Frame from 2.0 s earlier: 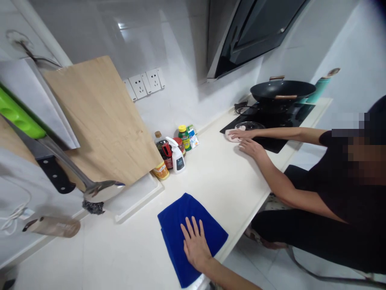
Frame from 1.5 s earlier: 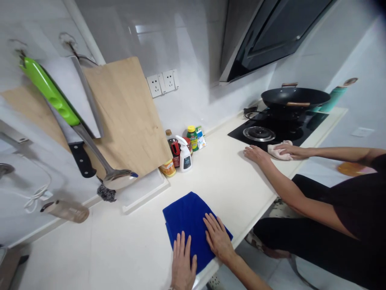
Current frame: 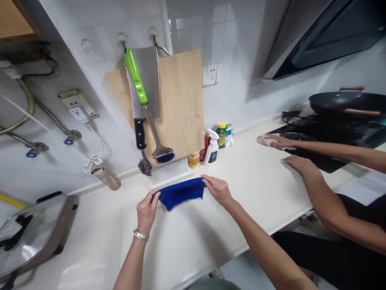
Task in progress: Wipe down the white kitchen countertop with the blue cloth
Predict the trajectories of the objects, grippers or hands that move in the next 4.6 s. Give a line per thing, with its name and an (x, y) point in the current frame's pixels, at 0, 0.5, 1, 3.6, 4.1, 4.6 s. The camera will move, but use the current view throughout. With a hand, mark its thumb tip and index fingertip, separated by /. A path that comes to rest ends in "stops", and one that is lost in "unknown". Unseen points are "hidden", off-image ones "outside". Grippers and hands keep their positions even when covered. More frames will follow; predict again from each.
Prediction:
blue cloth: (181, 193) (189, 226) (192, 228) (218, 189) (185, 230) (182, 228)
left hand: (158, 195)/(158, 191) (176, 267)/(180, 265) (134, 261)/(125, 252) unknown
right hand: (205, 183)/(200, 177) (217, 240)/(212, 238) (175, 232)/(170, 218) (207, 180)/(210, 172) (172, 224)/(171, 209) (207, 231)/(207, 219)

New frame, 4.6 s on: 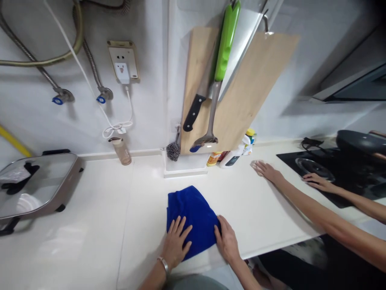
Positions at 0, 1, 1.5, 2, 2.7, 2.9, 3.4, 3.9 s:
blue cloth: (191, 219) (181, 227) (182, 228) (187, 205) (199, 235) (192, 230) (195, 234) (195, 238)
left hand: (187, 243)/(192, 227) (152, 199)/(152, 195) (166, 267)/(170, 258) (159, 205)/(161, 200) (169, 199)/(170, 198) (169, 197)/(171, 198) (172, 249)/(174, 250) (177, 226)/(179, 216)
right hand: (216, 228)/(217, 217) (209, 232)/(209, 232) (211, 238)/(211, 238) (215, 202)/(214, 198) (230, 199)/(227, 200) (213, 195)/(212, 200) (223, 234)/(220, 236) (212, 224)/(213, 220)

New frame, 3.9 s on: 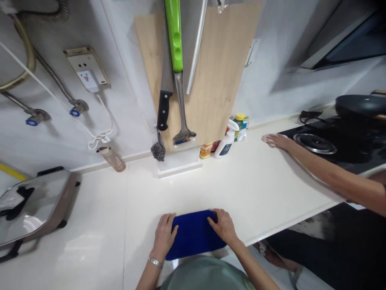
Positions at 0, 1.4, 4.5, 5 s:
blue cloth: (195, 234) (183, 202) (142, 183) (170, 212)
left hand: (175, 225)/(176, 215) (187, 217)/(187, 210) (148, 180)/(147, 173) (175, 212)/(177, 201)
right hand: (210, 217)/(212, 212) (198, 207)/(192, 202) unknown

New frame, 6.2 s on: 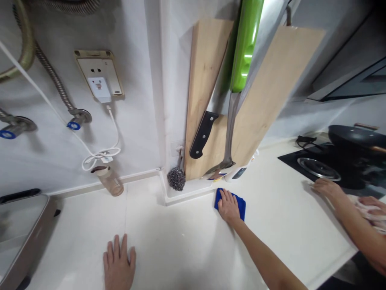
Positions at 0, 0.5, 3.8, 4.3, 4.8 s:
blue cloth: (230, 205) (194, 217) (237, 206) (228, 189) (225, 222)
right hand: (220, 199)/(220, 190) (184, 221)/(185, 206) (227, 205)/(225, 194) (220, 187)/(221, 179) (218, 227)/(209, 211)

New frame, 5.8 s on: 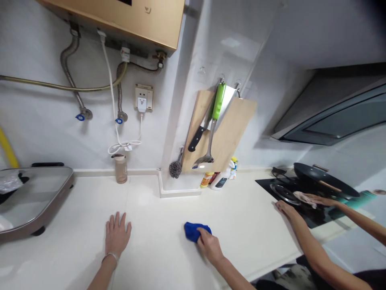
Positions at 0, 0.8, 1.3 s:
blue cloth: (197, 232) (210, 232) (182, 232)
right hand: (202, 237)/(198, 231) (203, 231)/(202, 220) (176, 237)/(173, 221)

